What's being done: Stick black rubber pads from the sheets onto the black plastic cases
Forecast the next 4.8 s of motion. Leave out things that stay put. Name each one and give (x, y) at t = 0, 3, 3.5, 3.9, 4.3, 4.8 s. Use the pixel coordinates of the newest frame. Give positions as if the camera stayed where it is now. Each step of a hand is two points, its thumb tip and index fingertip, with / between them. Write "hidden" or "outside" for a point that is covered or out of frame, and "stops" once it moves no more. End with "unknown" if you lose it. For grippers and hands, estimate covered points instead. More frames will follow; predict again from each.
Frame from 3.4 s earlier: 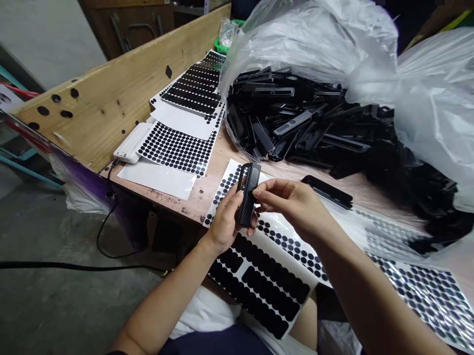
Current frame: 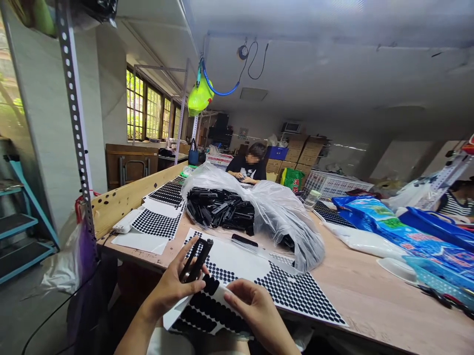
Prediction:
black plastic case: (196, 261) (226, 242) (239, 251) stops
sheet of oblong black pads: (206, 311) (245, 274) stops
oblong black rubber pad: hidden (241, 253) (245, 237) stops
left hand: (207, 280)/(196, 237) (224, 236)/(231, 242) (237, 243)/(245, 247) stops
right hand: (222, 290)/(223, 296) (243, 251)/(243, 258) (246, 232)/(247, 239) (245, 232)/(246, 239) (245, 235)/(246, 241) (244, 236)/(246, 239)

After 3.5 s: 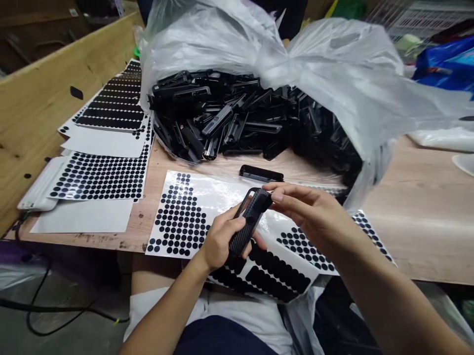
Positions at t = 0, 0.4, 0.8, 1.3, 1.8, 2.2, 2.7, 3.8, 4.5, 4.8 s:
black plastic case: (247, 220) (247, 220) (247, 219) (248, 220) (247, 221) (246, 220) (232, 209) (232, 204) stops
black plastic case: (261, 175) (261, 175) (261, 175) (261, 175) (261, 175) (261, 175) (271, 179) (247, 210) (250, 214) (250, 214)
left hand: (246, 214)/(257, 200) (246, 214)/(259, 203) (246, 215)/(259, 202) (248, 216)/(260, 202) (249, 215)/(260, 202) (247, 216)/(261, 209) (242, 206)/(251, 214) (250, 209)/(249, 213) (248, 213)/(249, 213) (248, 215)/(248, 213)
right hand: (270, 195)/(265, 198) (268, 195)/(263, 199) (264, 196)/(264, 200) (261, 199)/(264, 200) (265, 200)/(264, 199) (252, 205)/(252, 192) (270, 176)/(272, 179) (293, 226)/(293, 232) (253, 214)/(260, 218) (249, 214)/(258, 220)

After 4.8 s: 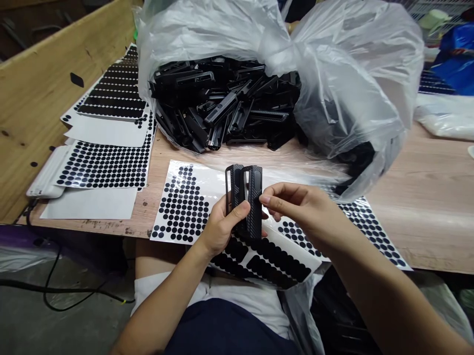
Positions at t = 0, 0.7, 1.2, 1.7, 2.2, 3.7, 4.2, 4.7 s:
black plastic case: (235, 192) (213, 190) (223, 187) (236, 194) (235, 194) hidden hidden hidden
black plastic case: (253, 201) (215, 188) (235, 199) (249, 212) (248, 211) hidden hidden hidden
oblong black rubber pad: hidden (237, 205) (282, 194) (264, 189) (261, 187) hidden hidden hidden
left hand: (252, 201)/(251, 200) (209, 183)/(226, 185) (227, 192)/(242, 199) (243, 205)/(254, 199) (242, 204)/(249, 207) unknown
right hand: (253, 199)/(261, 206) (250, 196)/(249, 196) (284, 189)/(286, 190) (272, 185)/(272, 190) (265, 183)/(266, 189) unknown

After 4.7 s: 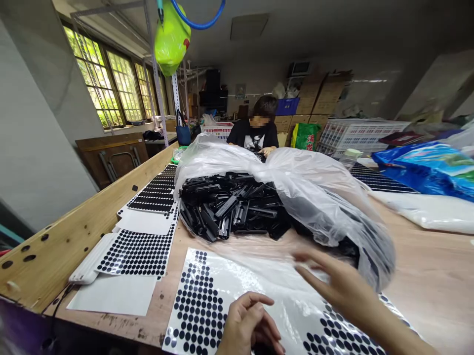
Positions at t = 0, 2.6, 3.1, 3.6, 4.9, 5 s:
round black rubber pad: hidden hidden hidden hidden (234, 264) (240, 282)

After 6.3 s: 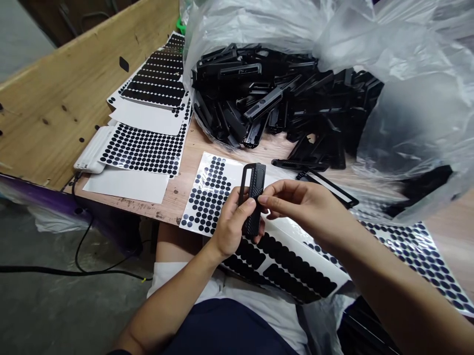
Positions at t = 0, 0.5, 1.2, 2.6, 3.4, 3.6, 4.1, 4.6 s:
black plastic case: (252, 199) (252, 200) (233, 192) (264, 206) (262, 206) (261, 205) (259, 198) (253, 185)
black plastic case: (330, 189) (330, 189) (330, 189) (330, 189) (330, 189) (330, 189) (348, 190) (261, 204)
left hand: (254, 198)/(256, 198) (256, 198)/(255, 199) (229, 186)/(244, 201) (261, 201)/(271, 211) (262, 200)/(270, 210) (271, 205)/(269, 207) (274, 200)/(266, 201) (263, 196)/(261, 201)
right hand: (252, 198)/(262, 205) (252, 198)/(263, 204) (258, 207)/(257, 211) (282, 182)/(282, 187) (282, 183)/(279, 182) (286, 180)/(296, 150) (331, 180)/(330, 179) (281, 195)/(282, 183)

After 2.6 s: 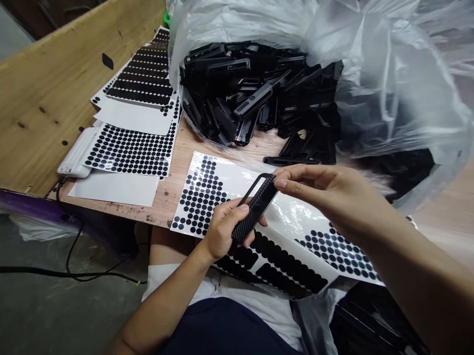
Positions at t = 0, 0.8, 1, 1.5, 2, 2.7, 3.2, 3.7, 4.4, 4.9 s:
black plastic case: (253, 207) (252, 207) (251, 206) (248, 199) (242, 186) (246, 190) (240, 190) (237, 189) stops
black plastic case: (317, 187) (317, 187) (317, 187) (337, 187) (254, 205) (261, 205) (255, 205) (252, 204) (252, 205) (249, 202)
left hand: (250, 203)/(261, 211) (251, 201)/(261, 210) (259, 206)/(260, 207) (262, 201)/(256, 201) (252, 197)/(251, 201) (258, 197)/(259, 197) (255, 196)/(253, 197) (251, 196)/(251, 197) (249, 196)/(252, 199) (248, 194)/(249, 197)
right hand: (269, 183)/(271, 187) (270, 183)/(268, 181) (274, 180)/(283, 149) (320, 178)/(320, 176) (270, 195)/(271, 182) (331, 212)/(336, 217) (266, 201)/(265, 211) (261, 200)/(262, 210) (257, 198)/(261, 208) (261, 194)/(276, 189)

